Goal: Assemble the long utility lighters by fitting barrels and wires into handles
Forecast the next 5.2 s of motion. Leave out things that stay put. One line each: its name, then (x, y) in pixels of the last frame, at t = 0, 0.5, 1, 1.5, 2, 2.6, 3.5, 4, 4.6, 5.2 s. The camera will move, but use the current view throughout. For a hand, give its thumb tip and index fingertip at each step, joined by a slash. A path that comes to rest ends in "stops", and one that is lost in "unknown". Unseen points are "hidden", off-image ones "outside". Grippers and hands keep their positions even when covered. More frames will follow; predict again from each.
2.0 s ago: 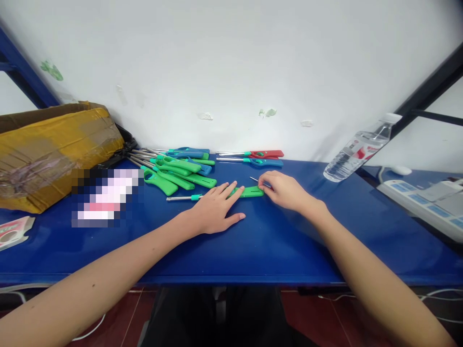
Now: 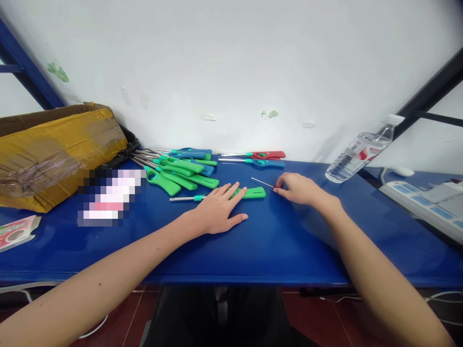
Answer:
small screwdriver: (273, 187) (261, 146) (285, 167) (289, 168) (286, 167) (285, 166) (283, 167) (280, 168) (281, 170) (277, 169)
right hand: (276, 188)/(278, 190) (267, 149)/(267, 145) (289, 134)/(284, 152) (292, 136)/(286, 164) (291, 137)/(285, 164) (290, 137)/(284, 163) (289, 137)/(284, 163) (279, 138)/(278, 166) (275, 143)/(277, 164) (271, 150)/(269, 164)

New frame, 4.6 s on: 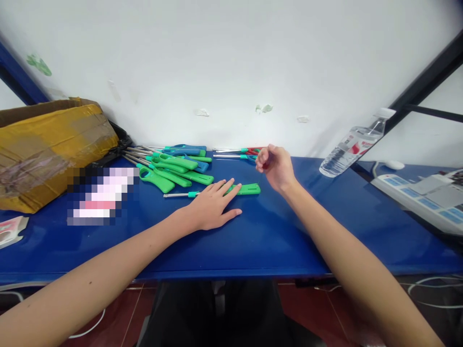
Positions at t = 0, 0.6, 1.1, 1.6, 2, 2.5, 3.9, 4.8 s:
right hand: (268, 138)/(270, 160) (264, 145)/(263, 159) (285, 134)/(271, 162) (283, 133)/(272, 164) (279, 134)/(272, 163) (276, 131)/(273, 151) (265, 139)/(260, 150) (275, 139)/(271, 149)

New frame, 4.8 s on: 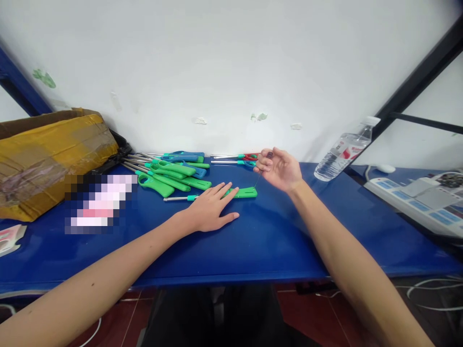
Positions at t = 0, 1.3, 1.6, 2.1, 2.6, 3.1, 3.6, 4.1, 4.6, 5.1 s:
right hand: (269, 145)/(266, 155) (265, 151)/(267, 157) (264, 147)/(262, 151) (265, 151)/(263, 154) (266, 145)/(268, 156) (262, 152)/(262, 157) (267, 142)/(261, 155) (260, 151)/(256, 158) (265, 145)/(258, 156) (257, 156)/(256, 162)

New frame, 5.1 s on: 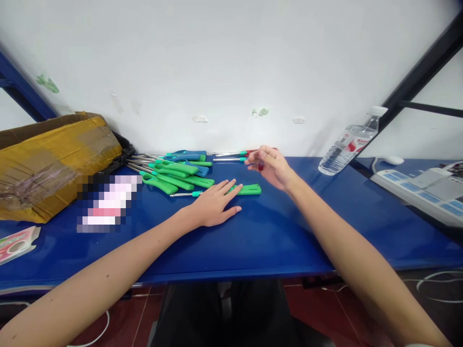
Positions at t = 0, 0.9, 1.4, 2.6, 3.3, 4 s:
right hand: (259, 152)/(259, 158) (261, 150)/(261, 155) (265, 143)/(260, 154) (264, 150)/(261, 155) (266, 145)/(261, 154) (266, 139)/(260, 157)

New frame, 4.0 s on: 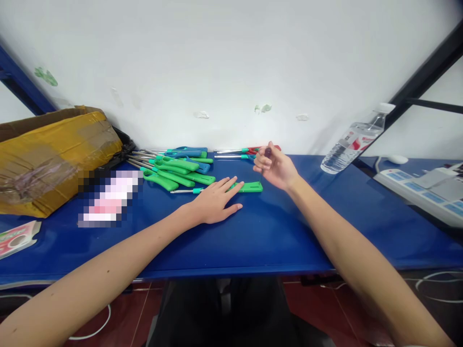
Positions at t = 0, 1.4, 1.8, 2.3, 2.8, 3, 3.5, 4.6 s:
right hand: (268, 136)/(262, 154) (270, 144)/(264, 151) (275, 137)/(273, 149) (273, 139)/(269, 150) (266, 146)/(263, 153) (264, 145)/(262, 153) (269, 142)/(262, 151) (261, 145)/(254, 150)

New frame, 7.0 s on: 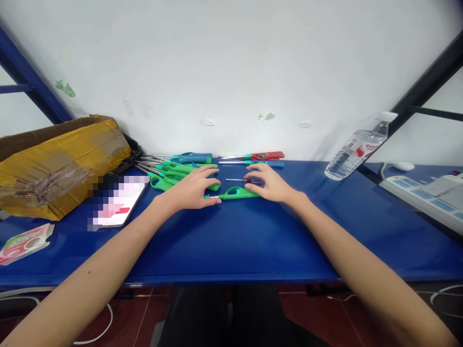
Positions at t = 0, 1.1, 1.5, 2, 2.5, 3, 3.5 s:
green utility lighter: (237, 194) (244, 180) (239, 185) stops
left hand: (220, 201)/(220, 185) (222, 184)/(223, 180) (226, 190)/(227, 185) (223, 189)/(227, 186) (225, 190)/(230, 187) (227, 191)/(232, 187) (228, 194)/(231, 193)
right hand: (246, 187)/(244, 181) (248, 186)/(246, 171) (243, 192)/(240, 177) (243, 191)/(241, 176) (243, 192)/(241, 176) (242, 193)/(240, 176) (242, 195)/(240, 177)

